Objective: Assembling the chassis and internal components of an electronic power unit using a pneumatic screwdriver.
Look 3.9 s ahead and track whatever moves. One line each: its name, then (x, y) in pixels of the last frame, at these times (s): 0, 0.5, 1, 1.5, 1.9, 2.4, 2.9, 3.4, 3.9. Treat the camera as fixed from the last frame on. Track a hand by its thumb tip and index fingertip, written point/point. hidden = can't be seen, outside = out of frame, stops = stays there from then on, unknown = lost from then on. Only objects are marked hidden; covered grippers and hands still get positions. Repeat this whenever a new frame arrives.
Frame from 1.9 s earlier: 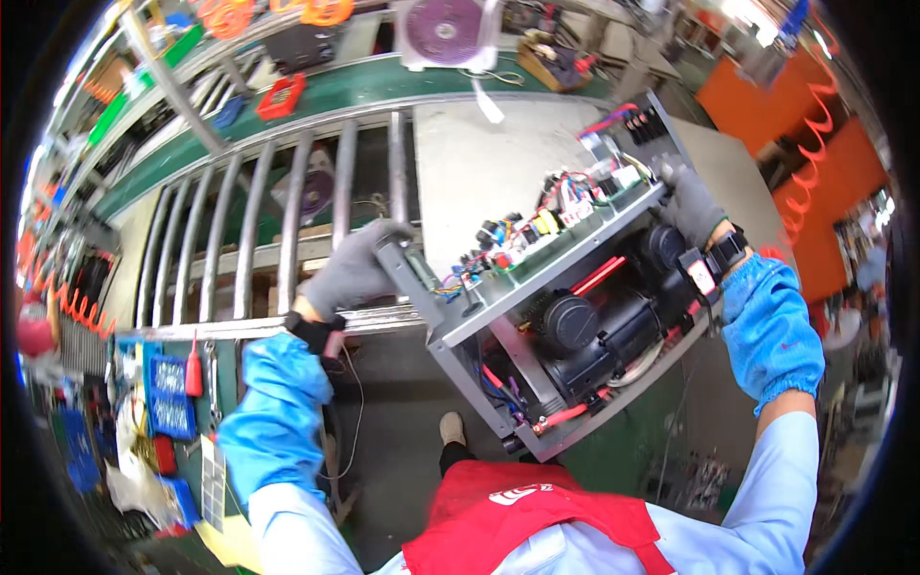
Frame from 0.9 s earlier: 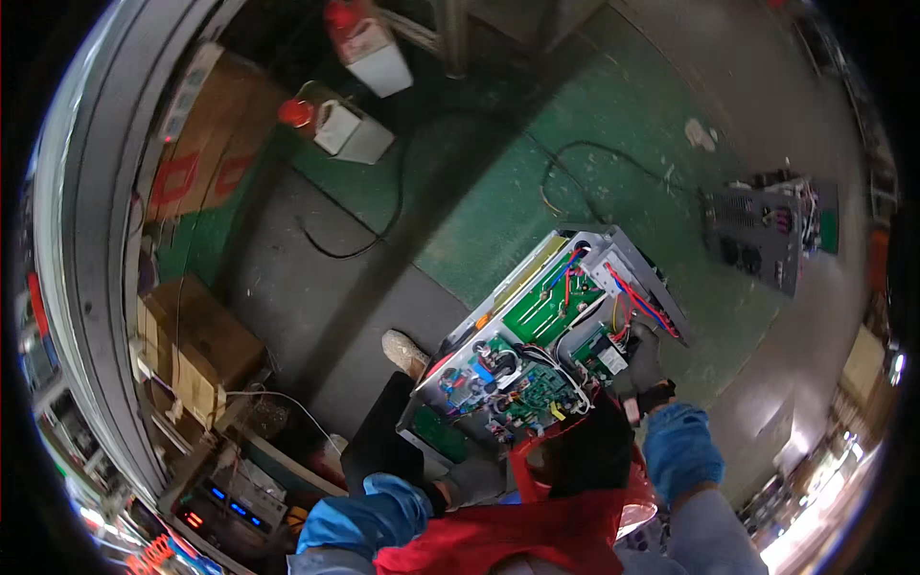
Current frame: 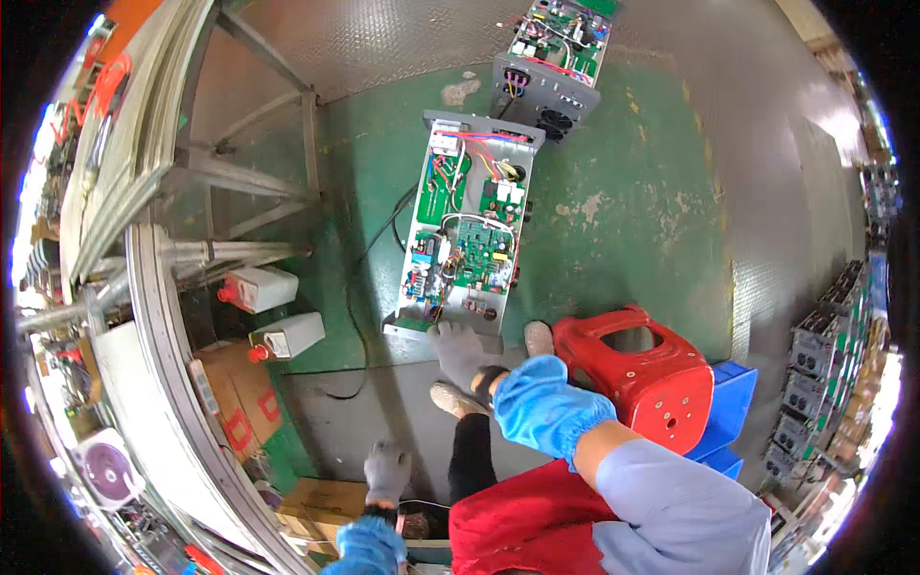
open gray power unit chassis: (467, 230) (490, 232) (661, 259) (799, 341) stops
left hand: (406, 454)/(401, 452) (420, 481)/(415, 475) (407, 542)/(404, 539) (424, 553)/(422, 544) outside outside outside outside outside
right hand: (439, 351)/(434, 327) (559, 345)/(557, 344) (728, 355)/(729, 357) (578, 408)/(575, 391) (435, 401)/(430, 389) outside outside outside outside

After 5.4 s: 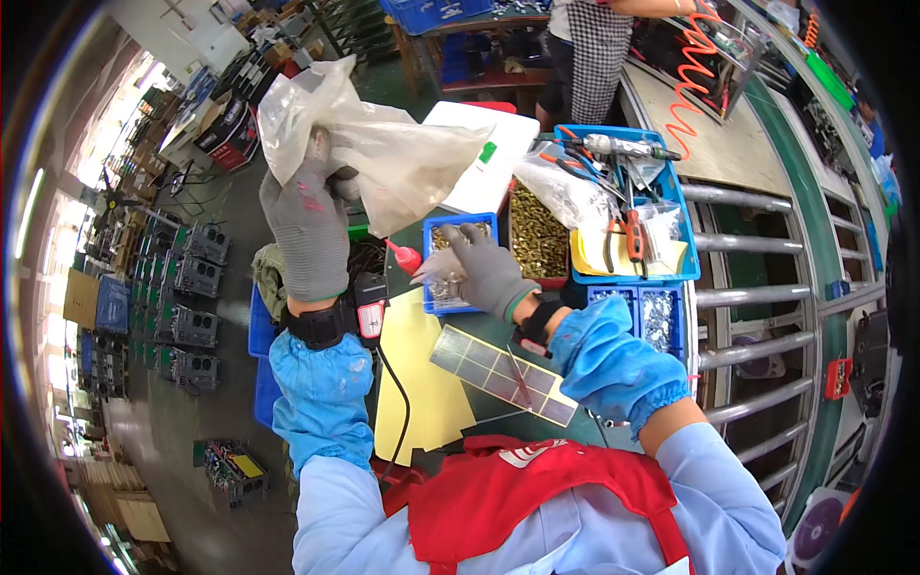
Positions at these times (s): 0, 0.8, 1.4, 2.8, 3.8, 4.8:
large translucent white plastic bag: (377, 151) (396, 194) (397, 209) (448, 152) stops
small clear bag of metal parts: (438, 269) (494, 201) (366, 154) (536, 165) (536, 173) (536, 173)
blue bin of brass parts and cotton swabs: (460, 259) (460, 259) (460, 259) (460, 259) (476, 245) (474, 238)
left hand: (320, 129)/(321, 134) (376, 196)/(383, 206) (353, 211)/(358, 213) (370, 196)/(373, 177) (446, 282)/(446, 279) (518, 341)/(516, 335)
right hand: (455, 277)/(451, 228) (490, 188)/(485, 181) (352, 132)/(351, 148) (518, 147)/(520, 150) (506, 282)/(504, 296) (550, 321)/(557, 311)

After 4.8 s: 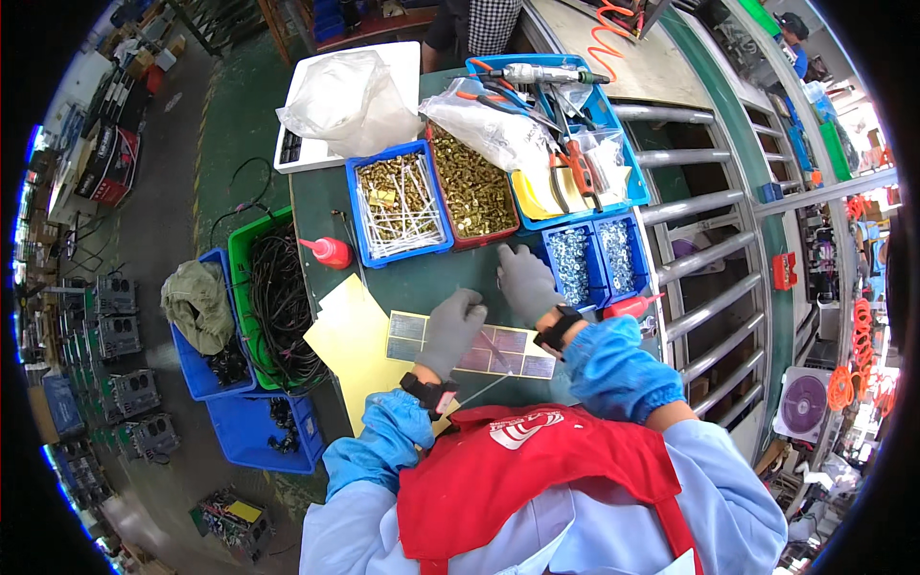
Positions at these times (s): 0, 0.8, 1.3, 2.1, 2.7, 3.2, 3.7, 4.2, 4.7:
silver combination wrench: (537, 318) (537, 318) (552, 329) hidden hidden (515, 332) stops
left hand: (479, 306)/(473, 299) (467, 274)/(457, 265) (542, 315)/(531, 299) (525, 319)/(530, 308) (523, 318)/(532, 307) (503, 307)/(505, 292) (513, 309)/(521, 294) (521, 313)/(525, 299) (340, 103)/(331, 97)
right hand: (503, 274)/(508, 261) (582, 273)/(580, 266) (561, 364)/(560, 353) (549, 363)/(546, 352) stops

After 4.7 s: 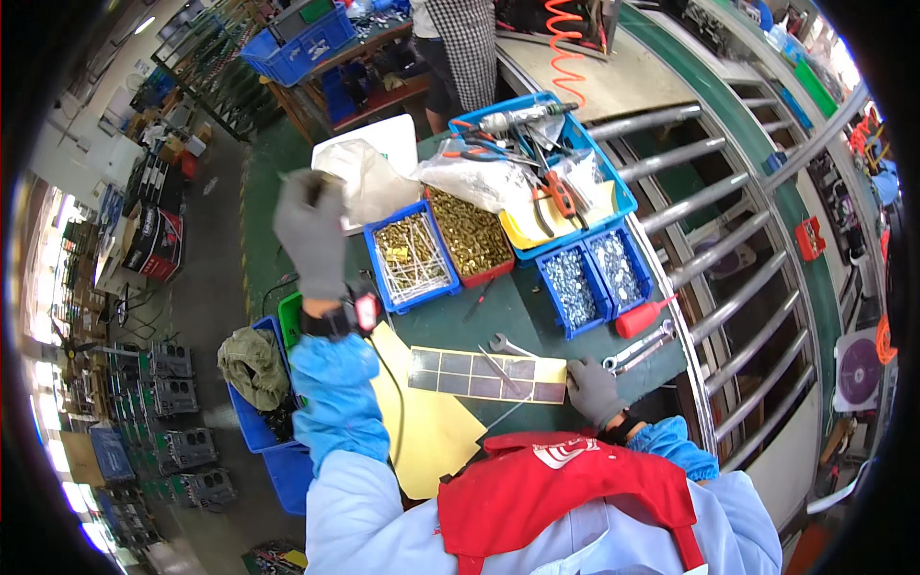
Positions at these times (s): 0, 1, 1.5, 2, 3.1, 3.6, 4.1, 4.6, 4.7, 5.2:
left hand: (336, 183)/(330, 180) (520, 305)/(512, 298) (330, 193)/(315, 183) (526, 353)/(521, 346) (627, 440)/(620, 431) (560, 540)/(556, 537) (565, 502)/(562, 500) (565, 489)/(560, 485) (564, 488)/(559, 483) (570, 484)/(565, 478)
right hand: (571, 377)/(573, 372) (570, 381)/(570, 374) (579, 384)/(580, 372) (640, 356)/(644, 343) (647, 430)/(642, 429) (593, 433)/(597, 419) (587, 393)/(588, 383) (566, 359)/(570, 345) (567, 356)/(571, 342) (580, 362)/(581, 347)

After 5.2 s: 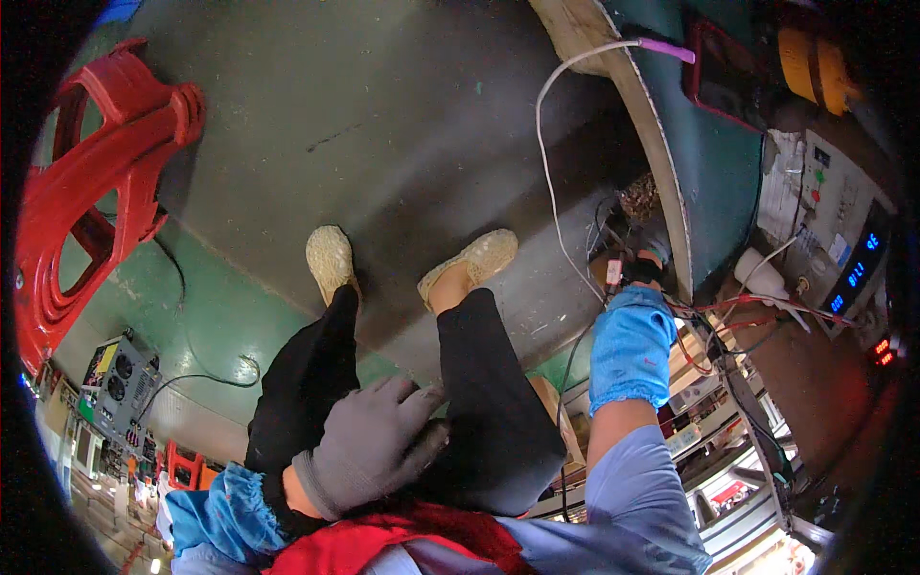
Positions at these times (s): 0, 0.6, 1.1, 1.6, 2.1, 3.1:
clear bag of brass fittings: (640, 198) (640, 198) (640, 198) (640, 198) (630, 208) (591, 277)
left hand: (442, 432)/(441, 398) (457, 403)/(461, 362) (456, 423)/(453, 390) (460, 439)/(455, 418) (479, 420)/(467, 405) (440, 401)/(428, 382)
right hand: (627, 215)/(647, 208) (643, 216)/(661, 209) (642, 232)/(662, 220) (637, 240)/(654, 227) (626, 237)/(649, 218) (604, 336)/(637, 289)

